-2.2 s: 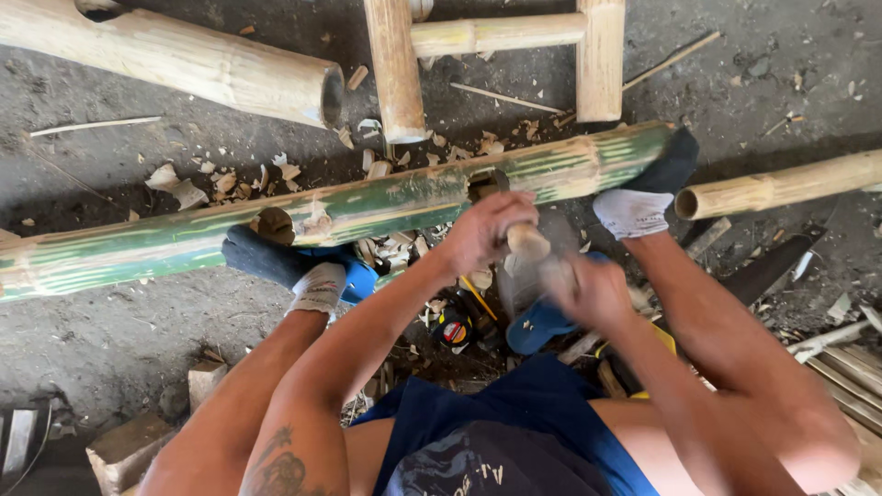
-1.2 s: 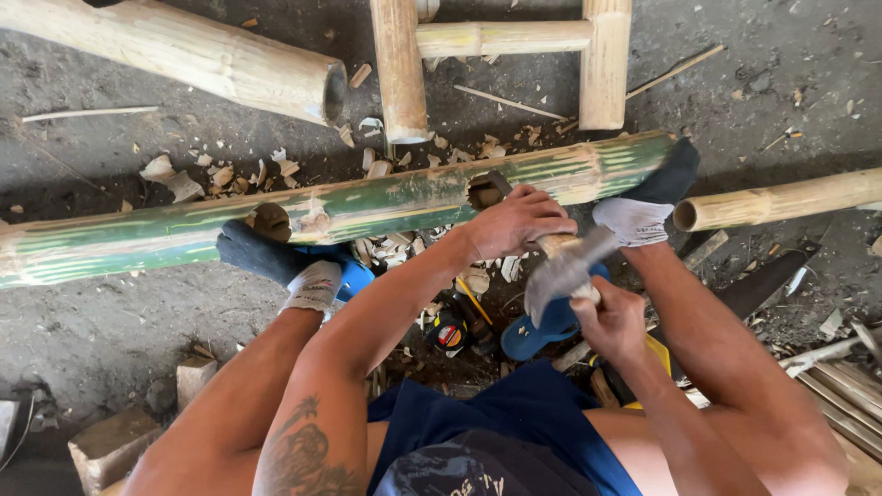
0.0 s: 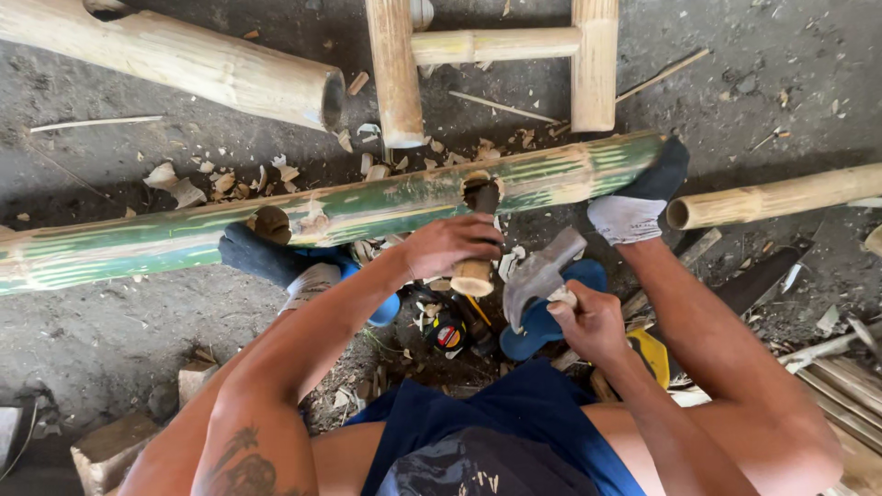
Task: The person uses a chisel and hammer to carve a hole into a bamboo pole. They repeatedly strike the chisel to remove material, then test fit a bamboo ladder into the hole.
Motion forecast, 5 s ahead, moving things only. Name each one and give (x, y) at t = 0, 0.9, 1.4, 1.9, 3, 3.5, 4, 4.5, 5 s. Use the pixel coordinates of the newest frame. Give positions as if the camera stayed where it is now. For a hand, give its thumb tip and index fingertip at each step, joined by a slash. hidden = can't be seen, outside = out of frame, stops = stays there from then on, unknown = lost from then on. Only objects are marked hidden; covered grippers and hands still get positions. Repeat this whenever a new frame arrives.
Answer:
claw hammer with wooden handle: (554, 289) (493, 323) (497, 311) (497, 310) (480, 275) (523, 279) (579, 222) (551, 282) (527, 245)
wooden-handled chisel: (477, 245) (463, 233) (463, 237) (461, 235) (464, 216) (490, 192) (483, 225) (492, 222) (485, 203)
left hand: (467, 268)/(495, 254) (468, 250)/(479, 222) (452, 247)/(480, 239) (455, 242)/(480, 233) (470, 239)/(482, 212) (493, 214)/(507, 186) (484, 252)/(499, 220) (498, 245)/(508, 213) (491, 218)/(502, 189)
right hand: (549, 303)/(565, 307) (481, 319)/(520, 296) (488, 332)/(520, 309) (492, 328)/(527, 307) (470, 298)/(514, 277) (502, 277)/(526, 249) (577, 243)/(587, 250) (549, 293)/(566, 292) (528, 249)/(540, 250)

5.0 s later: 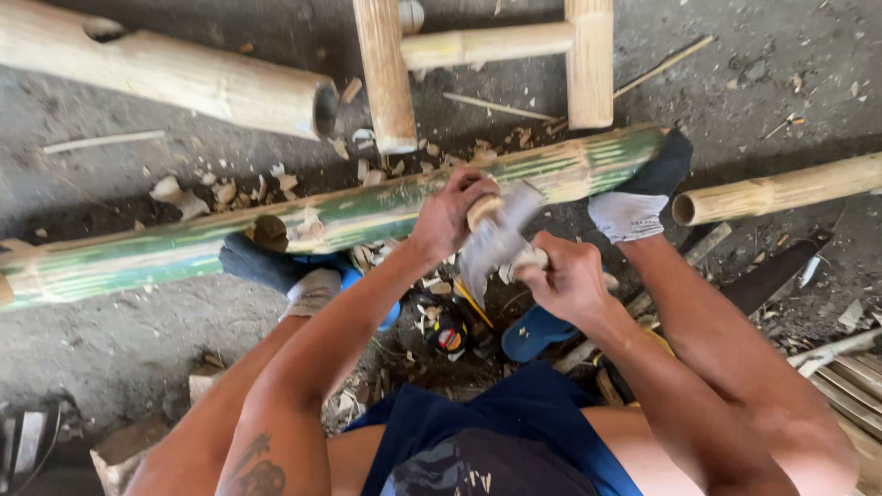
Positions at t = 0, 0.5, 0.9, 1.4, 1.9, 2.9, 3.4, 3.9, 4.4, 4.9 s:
claw hammer with wooden handle: (518, 251) (560, 232) (509, 189) (545, 257) (533, 253) (533, 253) (533, 253) (533, 253) (533, 253) (527, 246)
wooden-handled chisel: (480, 207) (485, 233) (462, 192) (491, 298) (454, 262) stops
bamboo ladder frame: (485, 43) (485, 43) (485, 43) (485, 43) outside (363, 68) (317, 112) (319, 128) (299, 122) (296, 162)
left hand: (484, 222)/(494, 193) (474, 255)/(502, 230) (490, 222)/(498, 194) (474, 312)/(505, 293) (469, 150)/(467, 130) (278, 194)/(219, 164) (241, 211)/(173, 184) (243, 213)/(175, 188) (471, 183)/(465, 144) (481, 167)/(423, 114)
right hand: (519, 255)/(532, 255) (556, 250)/(565, 254) (521, 215)/(531, 219) (553, 260)/(559, 265) (572, 110)/(600, 86) (488, 178)/(521, 114) (461, 192)/(478, 123) (460, 182)/(468, 140) (467, 182)/(490, 116) (529, 250)/(542, 235)

